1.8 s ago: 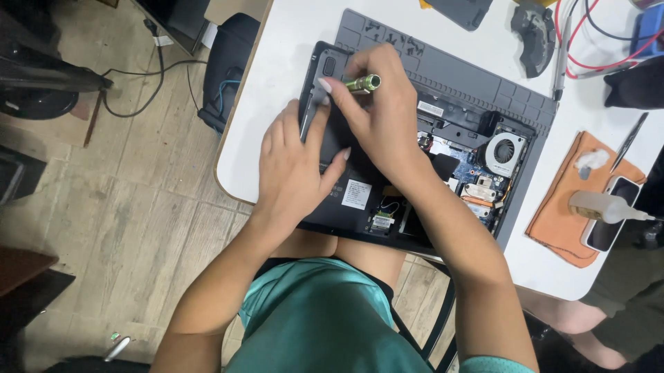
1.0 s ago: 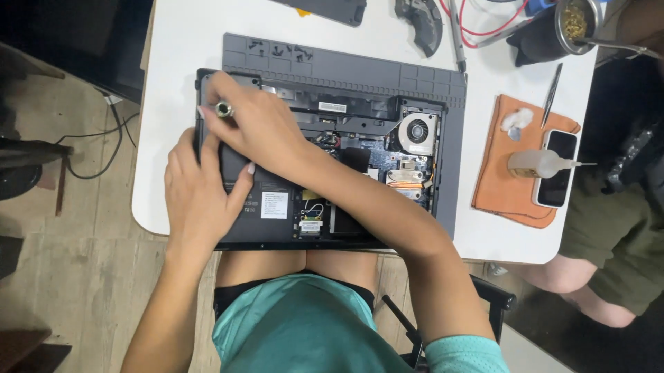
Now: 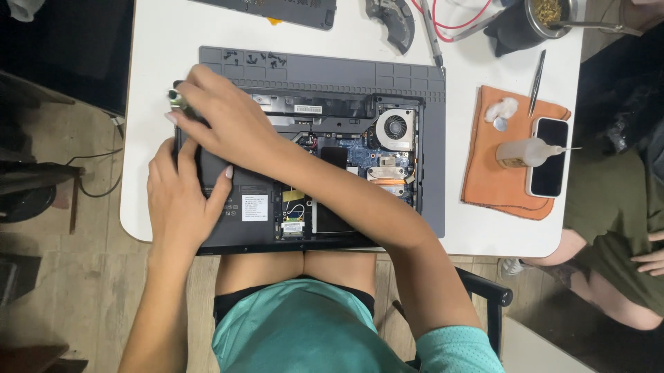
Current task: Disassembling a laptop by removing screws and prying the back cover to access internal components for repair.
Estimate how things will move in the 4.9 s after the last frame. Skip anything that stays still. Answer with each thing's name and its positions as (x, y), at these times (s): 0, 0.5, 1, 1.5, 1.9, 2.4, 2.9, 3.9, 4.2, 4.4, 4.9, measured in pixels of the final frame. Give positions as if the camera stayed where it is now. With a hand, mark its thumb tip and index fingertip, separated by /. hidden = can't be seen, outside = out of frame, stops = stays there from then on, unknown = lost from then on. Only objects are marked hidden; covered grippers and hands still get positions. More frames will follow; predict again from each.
green precision screwdriver: (175, 99) outside (400, 3) outside outside (399, 0) outside outside outside outside outside
left hand: (225, 172)/(192, 137) (223, 172)/(190, 133) (222, 171)/(190, 132) (222, 170)/(189, 131) (224, 171)/(191, 131) (330, 59)/(329, 13) outside outside stops
right hand: (174, 113)/(181, 105) outside (397, 3)/(402, 5) (399, 5)/(405, 7) (397, 3)/(402, 5) outside/(402, 5) outside outside outside outside outside

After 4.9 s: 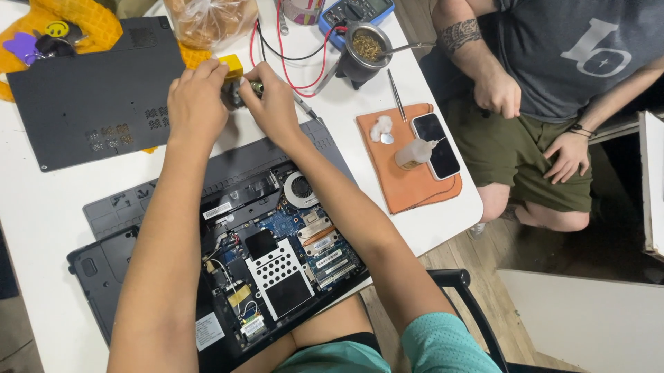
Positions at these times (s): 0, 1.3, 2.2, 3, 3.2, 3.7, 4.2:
green precision screwdriver: (254, 88) (259, 73) (65, 270) (76, 272) (73, 276) (42, 291) (60, 282)
left hand: (211, 97)/(225, 64) (210, 189)/(226, 166) outside outside outside outside/(98, 372) outside/(103, 368)
right hand: (245, 83)/(249, 85) (253, 69)/(255, 68) (40, 280)/(59, 267) (55, 283)/(67, 268) (56, 287)/(64, 273) (46, 301)/(8, 277) (57, 292)/(47, 269)

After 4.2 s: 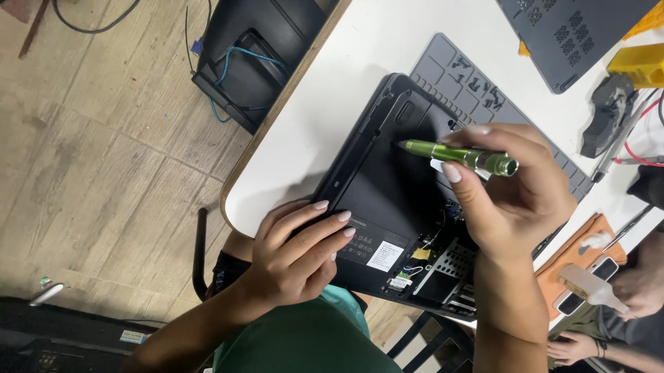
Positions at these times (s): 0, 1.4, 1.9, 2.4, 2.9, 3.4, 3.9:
green precision screwdriver: (456, 155) (628, 360) outside (581, 354) (548, 290) (537, 278) (537, 278)
black laptop with exposed internals: (417, 209) (417, 209) (417, 209) (417, 209) (422, 202) (408, 194) (409, 195)
left hand: (327, 248)/(352, 231) (513, 255)/(535, 253) (475, 58)/(476, 47) (545, 221)/(545, 218) (376, 285)/(378, 257) (383, 268)/(367, 217) (369, 282)/(363, 244)
right hand: (447, 162)/(475, 137) outside outside (594, 369)/(588, 370) (545, 301)/(544, 310) (550, 357)/(546, 318) (509, 341)/(532, 317)

